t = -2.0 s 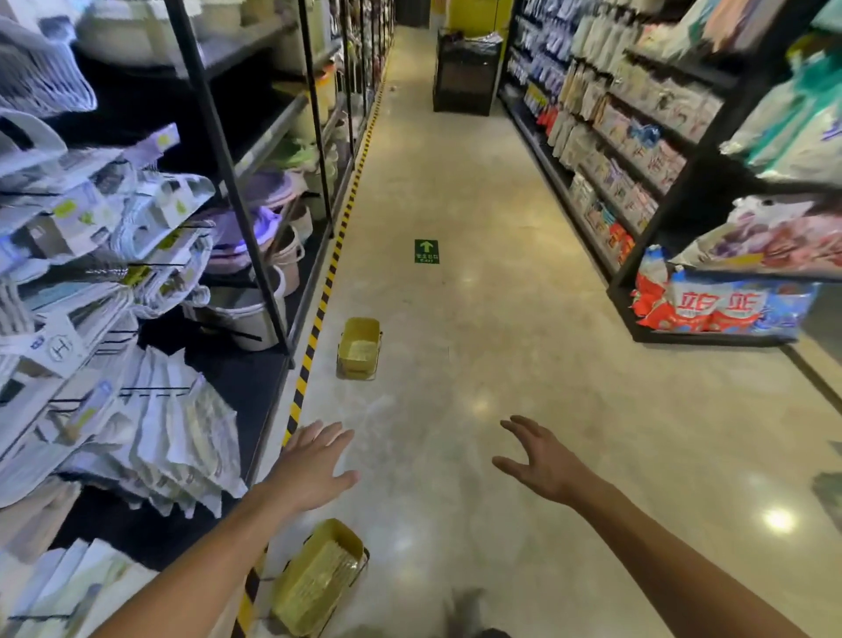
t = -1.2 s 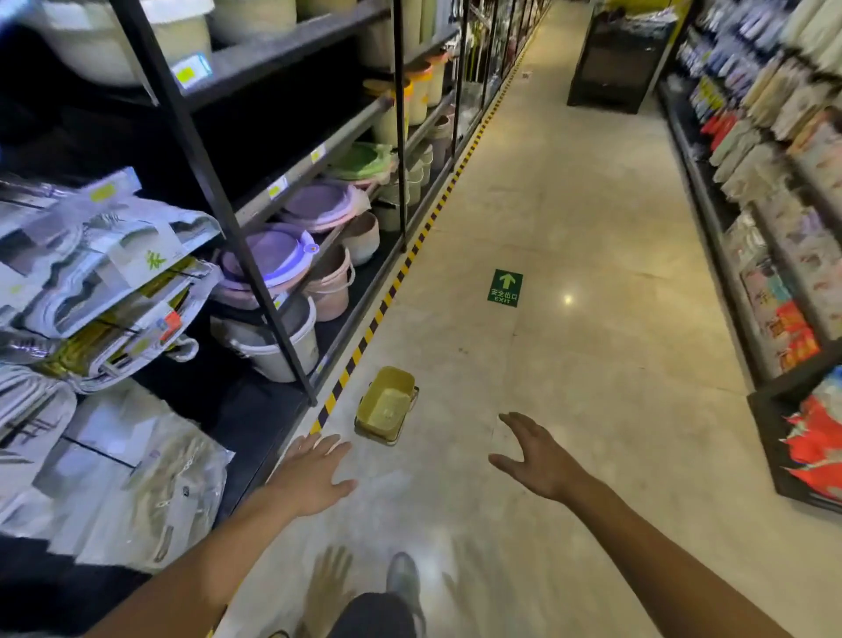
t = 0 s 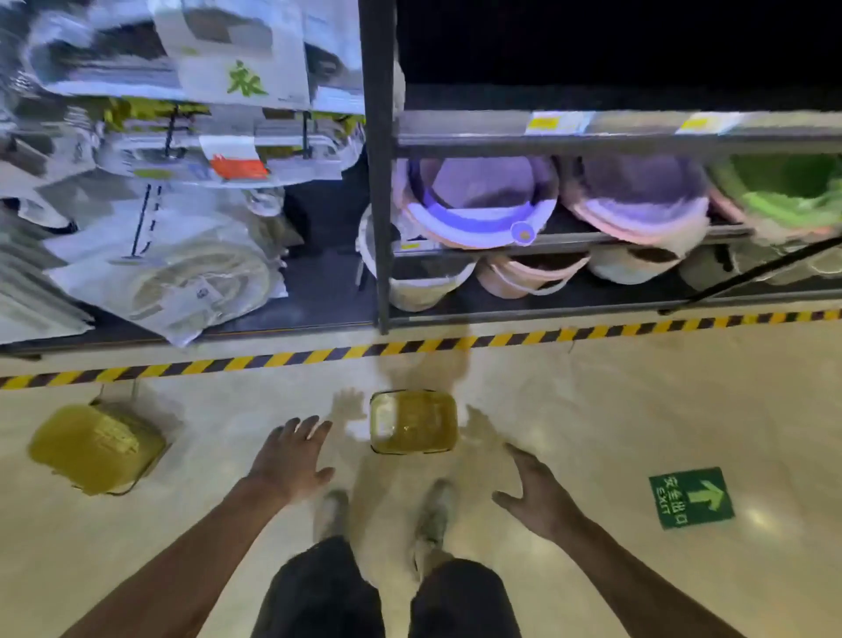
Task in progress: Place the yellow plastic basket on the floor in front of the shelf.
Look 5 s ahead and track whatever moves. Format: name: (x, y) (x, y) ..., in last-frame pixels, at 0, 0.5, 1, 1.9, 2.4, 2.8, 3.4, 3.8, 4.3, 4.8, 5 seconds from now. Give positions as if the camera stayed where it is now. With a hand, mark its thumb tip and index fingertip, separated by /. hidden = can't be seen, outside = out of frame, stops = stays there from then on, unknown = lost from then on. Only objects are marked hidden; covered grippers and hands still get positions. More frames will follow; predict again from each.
yellow plastic basket: (413, 421) (413, 421) (419, 431) (178, 502) outside outside hidden hidden hidden hidden hidden
left hand: (335, 462)/(326, 413) (383, 468)/(366, 428) (387, 468)/(375, 424) (173, 610)/(78, 587) outside unknown
right hand: (494, 495)/(511, 447) (457, 469)/(471, 427) (445, 462)/(454, 425) (247, 501)/(201, 442) outside outside unknown

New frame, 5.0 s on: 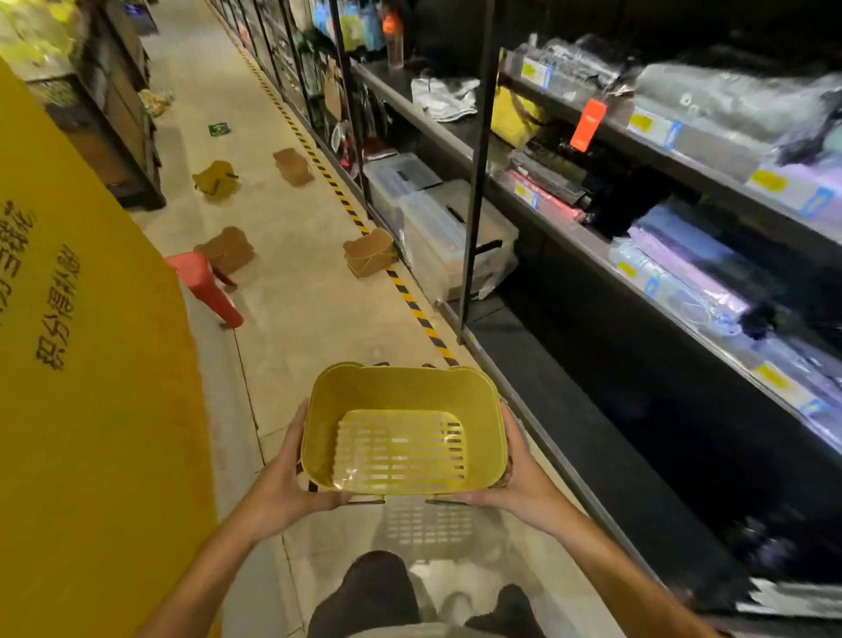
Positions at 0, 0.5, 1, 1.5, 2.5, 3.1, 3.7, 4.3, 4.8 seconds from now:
yellow plastic basket: (404, 430) (486, 374) (499, 401) (505, 410) (497, 421) stops
left hand: (353, 502)/(313, 397) (434, 374)/(439, 321) (456, 387)/(478, 354) (467, 395)/(484, 366) (479, 402)/(505, 383) outside outside outside outside
right hand: (462, 497)/(495, 400) (497, 425)/(553, 388) (494, 443)/(537, 426) (491, 444)/(537, 444) (531, 479)/(565, 475) outside outside outside outside

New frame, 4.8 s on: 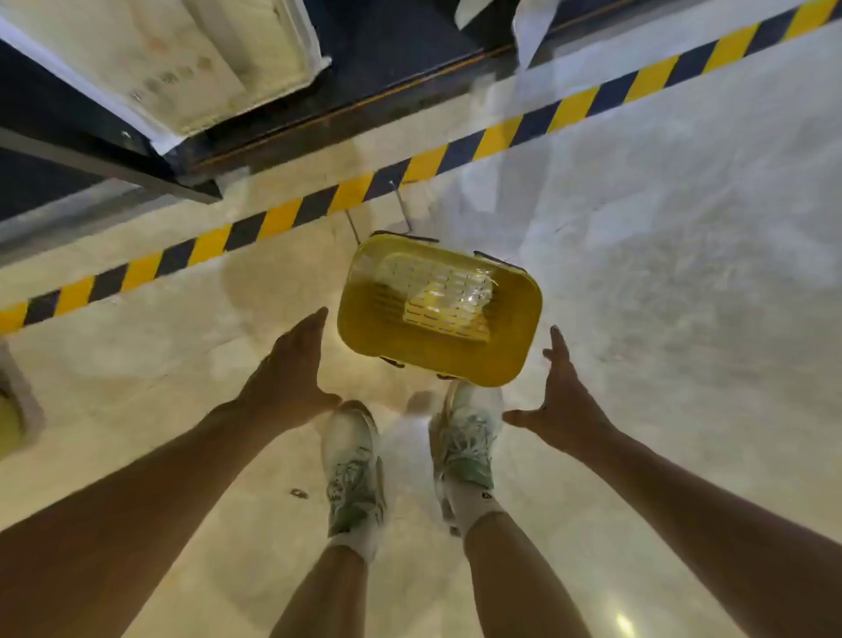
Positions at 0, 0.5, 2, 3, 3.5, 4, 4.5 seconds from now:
yellow plastic basket: (439, 309) (442, 317) hidden hidden hidden hidden outside
left hand: (345, 400)/(319, 305) (372, 368)/(343, 280) unknown
right hand: (500, 417)/(556, 326) (480, 399)/(526, 323) unknown

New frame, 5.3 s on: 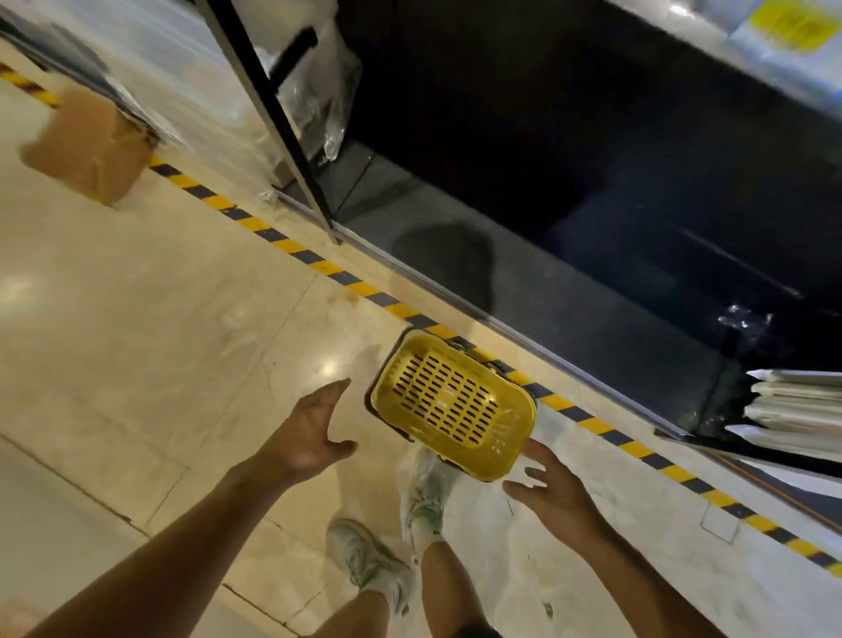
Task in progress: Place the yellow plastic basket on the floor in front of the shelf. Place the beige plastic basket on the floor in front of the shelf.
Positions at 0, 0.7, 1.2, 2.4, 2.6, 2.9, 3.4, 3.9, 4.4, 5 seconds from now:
beige plastic basket: (88, 146) (88, 146) (88, 146) (88, 146) (88, 146) (88, 146) (88, 146) (85, 170) (31, 160) outside
left hand: (355, 445)/(343, 378) outside outside outside outside outside (36, 175)/(17, 168) (41, 190)/outside outside outside
right hand: (501, 485)/(516, 439) outside outside outside outside outside (74, 115)/(63, 81) (67, 149)/(59, 113) outside/(10, 101) outside

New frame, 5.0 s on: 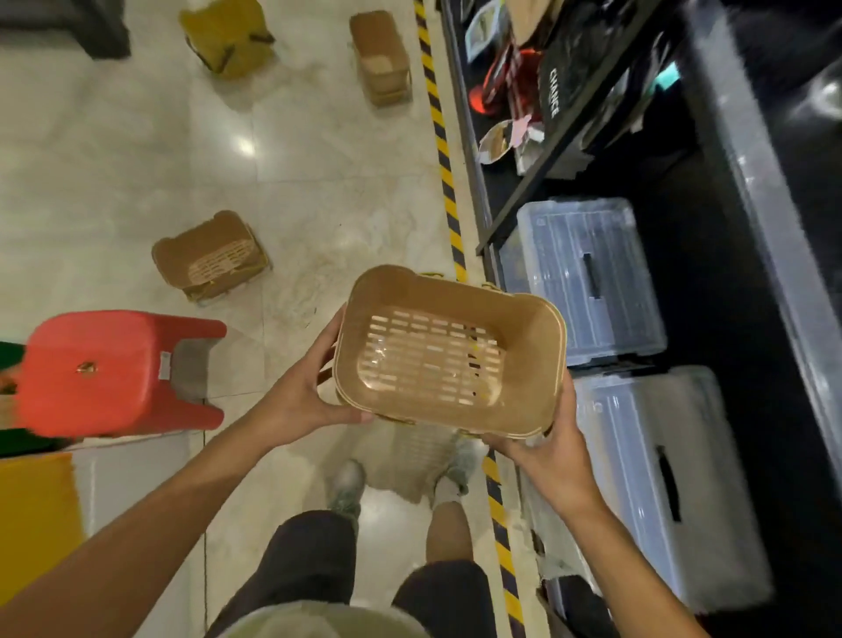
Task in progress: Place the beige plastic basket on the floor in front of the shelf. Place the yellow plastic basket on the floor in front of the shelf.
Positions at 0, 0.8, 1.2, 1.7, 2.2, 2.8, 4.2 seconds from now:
beige plastic basket: (450, 351) outside outside outside outside outside outside
left hand: (375, 419)/(354, 309) outside outside outside outside outside outside
right hand: (482, 435)/(553, 356) outside unknown

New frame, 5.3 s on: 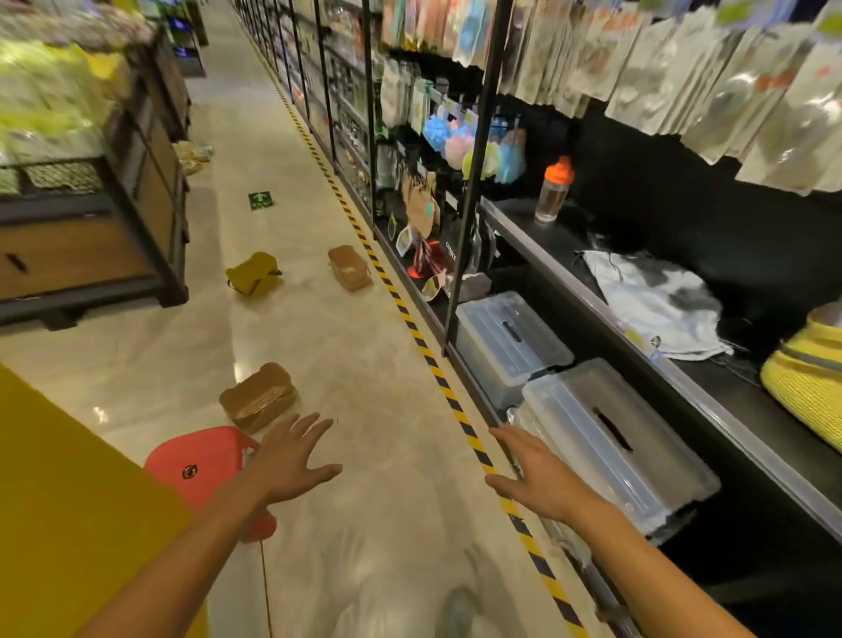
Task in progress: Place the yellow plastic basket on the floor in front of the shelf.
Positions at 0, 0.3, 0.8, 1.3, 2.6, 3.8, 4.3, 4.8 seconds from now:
yellow plastic basket: (254, 274) (254, 274) (254, 274) (254, 274) (254, 274) (251, 274) (223, 215) (213, 150)
left hand: (345, 466)/(331, 416) (337, 383)/(323, 352) (305, 281)/(287, 258) (263, 232)/(243, 221) (211, 176)/(195, 177) (250, 285)/(230, 283) (219, 221)/(198, 214) (203, 155)/(180, 151)
right hand: (484, 477)/(489, 427) (449, 392)/(452, 356) (396, 265)/(394, 244) (334, 213)/(332, 200) (257, 157)/(255, 155) (271, 267)/(266, 261) (242, 209)/(240, 204) (233, 144)/(233, 132)

